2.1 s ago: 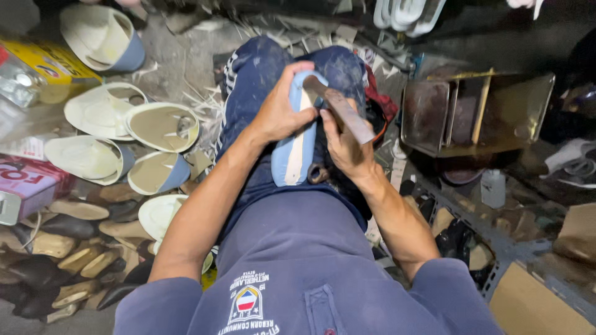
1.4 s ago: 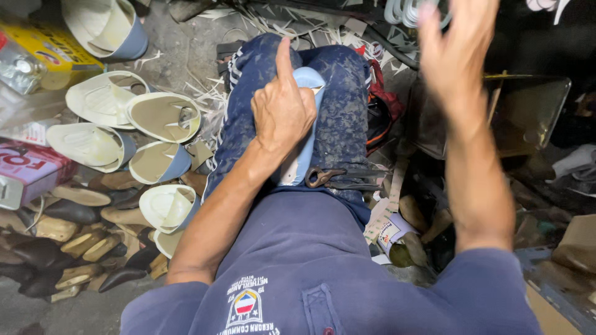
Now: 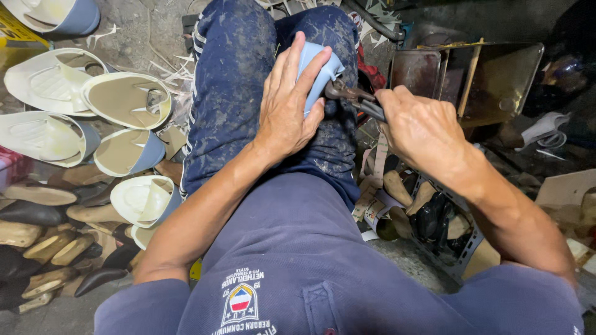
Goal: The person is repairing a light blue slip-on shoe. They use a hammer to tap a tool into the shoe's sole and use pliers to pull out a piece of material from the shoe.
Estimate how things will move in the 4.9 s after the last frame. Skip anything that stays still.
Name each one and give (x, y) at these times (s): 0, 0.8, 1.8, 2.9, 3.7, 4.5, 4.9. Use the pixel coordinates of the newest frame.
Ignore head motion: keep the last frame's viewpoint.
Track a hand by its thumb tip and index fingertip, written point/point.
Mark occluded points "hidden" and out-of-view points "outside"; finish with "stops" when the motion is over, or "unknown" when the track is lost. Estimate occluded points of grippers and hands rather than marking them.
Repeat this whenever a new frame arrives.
light blue slip-on shoe: (311, 82) (304, 86) (305, 79) (321, 72) (313, 71) stops
dark metal pincer pliers: (359, 98) (362, 104) (359, 113) (356, 82) (349, 87) (352, 84) (347, 102)
left hand: (314, 103)/(325, 52) (299, 72)/(301, 36) (314, 82)/(306, 33) (313, 82)/(318, 44) (311, 82)/(313, 45) (312, 77)/(319, 47) (317, 74)/(318, 44)
right hand: (389, 112)/(384, 102) (352, 136)/(345, 139) (365, 135)/(368, 122) (402, 83)/(393, 78) (389, 90)/(380, 77) (384, 95)/(366, 78) (374, 115)/(361, 97)

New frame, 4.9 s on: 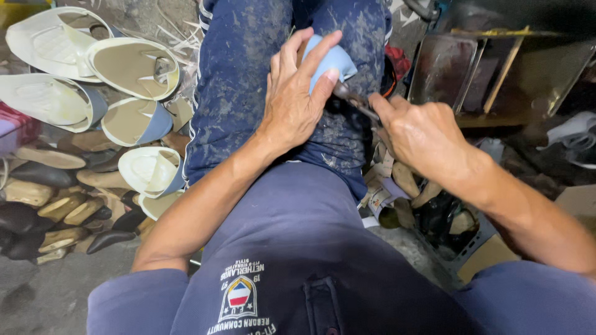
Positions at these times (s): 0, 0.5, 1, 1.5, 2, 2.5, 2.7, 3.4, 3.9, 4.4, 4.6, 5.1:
light blue slip-on shoe: (326, 69) (322, 71) (319, 70) (312, 82) (313, 78) (312, 68) (310, 69) (300, 75) (298, 89) (302, 96) (294, 94) (292, 92)
cobbler's hammer with wooden handle: hidden hidden hidden hidden hidden outside (423, 8) outside (400, 70) (370, 93) (379, 98) (417, 81)
dark metal pincer pliers: (361, 106) (357, 104) (363, 93) (350, 102) (327, 157) stops
left hand: (331, 75)/(335, 39) (322, 75)/(329, 41) (321, 67)/(326, 35) (316, 70)/(323, 39) (326, 72)/(323, 38) (331, 68)/(292, 8) (338, 68)/(275, 5) (330, 72)/(256, 1) (329, 68)/outside (322, 68)/outside (325, 64)/outside (333, 56)/outside
right hand: (390, 119)/(378, 98) (383, 115)/(367, 99) (368, 109)/(354, 91) (349, 119)/(353, 137) unknown

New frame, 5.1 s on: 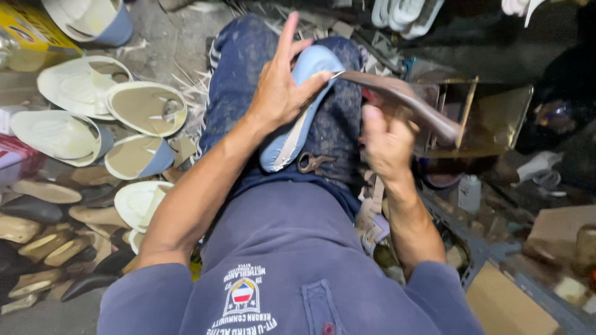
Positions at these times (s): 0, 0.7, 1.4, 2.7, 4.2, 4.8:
light blue slip-on shoe: (300, 108) (287, 101) (296, 105) (287, 97) (299, 97) (314, 97)
cobbler's hammer with wooden handle: (399, 99) (437, 124) (424, 135) (378, 104) (408, 119) (444, 120)
left hand: (333, 79)/(300, 17) (310, 124)/(308, 69) (311, 91)/(316, 76) (312, 124)/(313, 69) (344, 105)/(322, 65) (355, 107)/(332, 60)
right hand: (373, 113)/(372, 112) (407, 126)/(401, 131) (392, 126)/(397, 121) (358, 111)/(366, 99) (393, 127)/(396, 113) (417, 122)/(406, 121)

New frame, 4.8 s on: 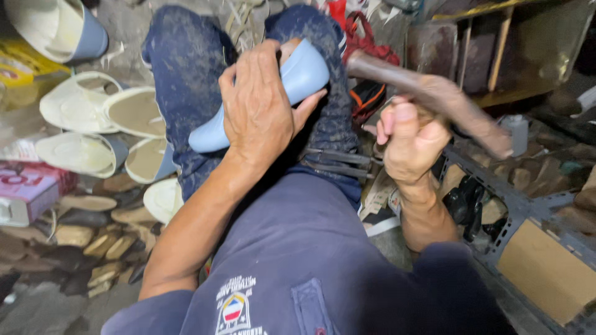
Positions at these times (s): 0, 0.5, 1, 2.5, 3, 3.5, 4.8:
light blue slip-on shoe: (270, 95) (270, 92) (273, 106) (262, 108) (260, 148) (261, 177) (218, 129)
cobbler's hammer with wooden handle: (430, 95) (410, 70) (404, 64) hidden hidden hidden hidden
dark metal pincer pliers: (333, 161) (333, 161) (333, 161) (333, 161) (330, 163) (326, 165) (286, 183)
left hand: (323, 93)/(278, 48) (323, 92)/(274, 36) (322, 110)/(282, 54) (254, 72)/(248, 41) (279, 153)/(242, 111) (292, 195)/(206, 183) (153, 86)/(203, 58)
right hand: (395, 105)/(385, 101) (399, 84)/(388, 92) (390, 81)/(384, 91) outside (291, 163)/(277, 131) (323, 169)/(322, 151) (282, 209)/(262, 191)

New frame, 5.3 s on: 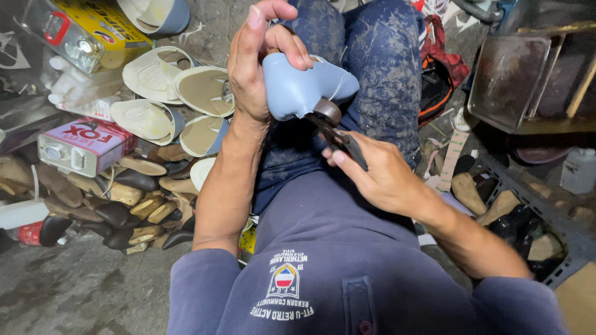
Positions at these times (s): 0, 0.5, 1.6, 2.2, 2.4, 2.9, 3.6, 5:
light blue slip-on shoe: (305, 86) (295, 74) (295, 88) (314, 84) (312, 87) (320, 91) (321, 98) (347, 96)
dark metal pincer pliers: (337, 136) (326, 121) (322, 136) (328, 117) (332, 123) (348, 126) (328, 141) (325, 148)
left hand: (252, 16)/(294, 16) (246, 6)/(287, 10) (264, 94)/(261, 57) (270, 103)/(270, 64) (278, 109)/(274, 60) (295, 116)/(291, 70) (292, 121)/(285, 87) (292, 123)/(281, 85)
right hand: (337, 155)/(326, 145) (328, 140)/(323, 139) (328, 155)/(330, 143) (331, 137)/(316, 133) (342, 142)/(344, 139) (361, 137)/(353, 118) (332, 157)/(330, 157) (323, 161)/(331, 166)

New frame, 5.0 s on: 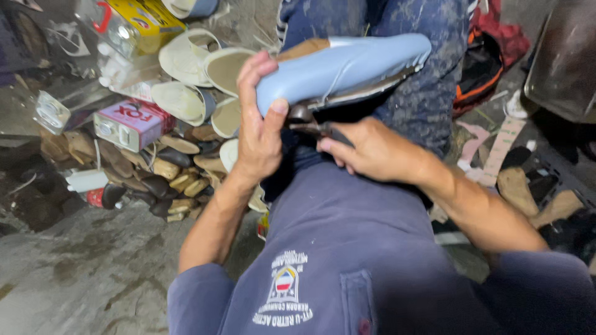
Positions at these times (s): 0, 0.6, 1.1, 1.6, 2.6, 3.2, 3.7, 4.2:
light blue slip-on shoe: (340, 73) (363, 64) (370, 48) (366, 41) (352, 121) (351, 50) (335, 43) (346, 51)
cobbler's hammer with wooden handle: hidden hidden hidden (373, 71) (462, 78) (410, 161) (422, 114) (482, 41)
dark metal pincer pliers: (322, 129) (380, 161) stops
left hand: (276, 101)/(271, 61) (314, 62)/(309, 34) (325, 34)/(319, 8) (344, 61)/(315, 9) (330, 141)/(321, 104) (332, 91)/(258, 25) (356, 79)/(339, 28) (373, 87)/(359, 58)

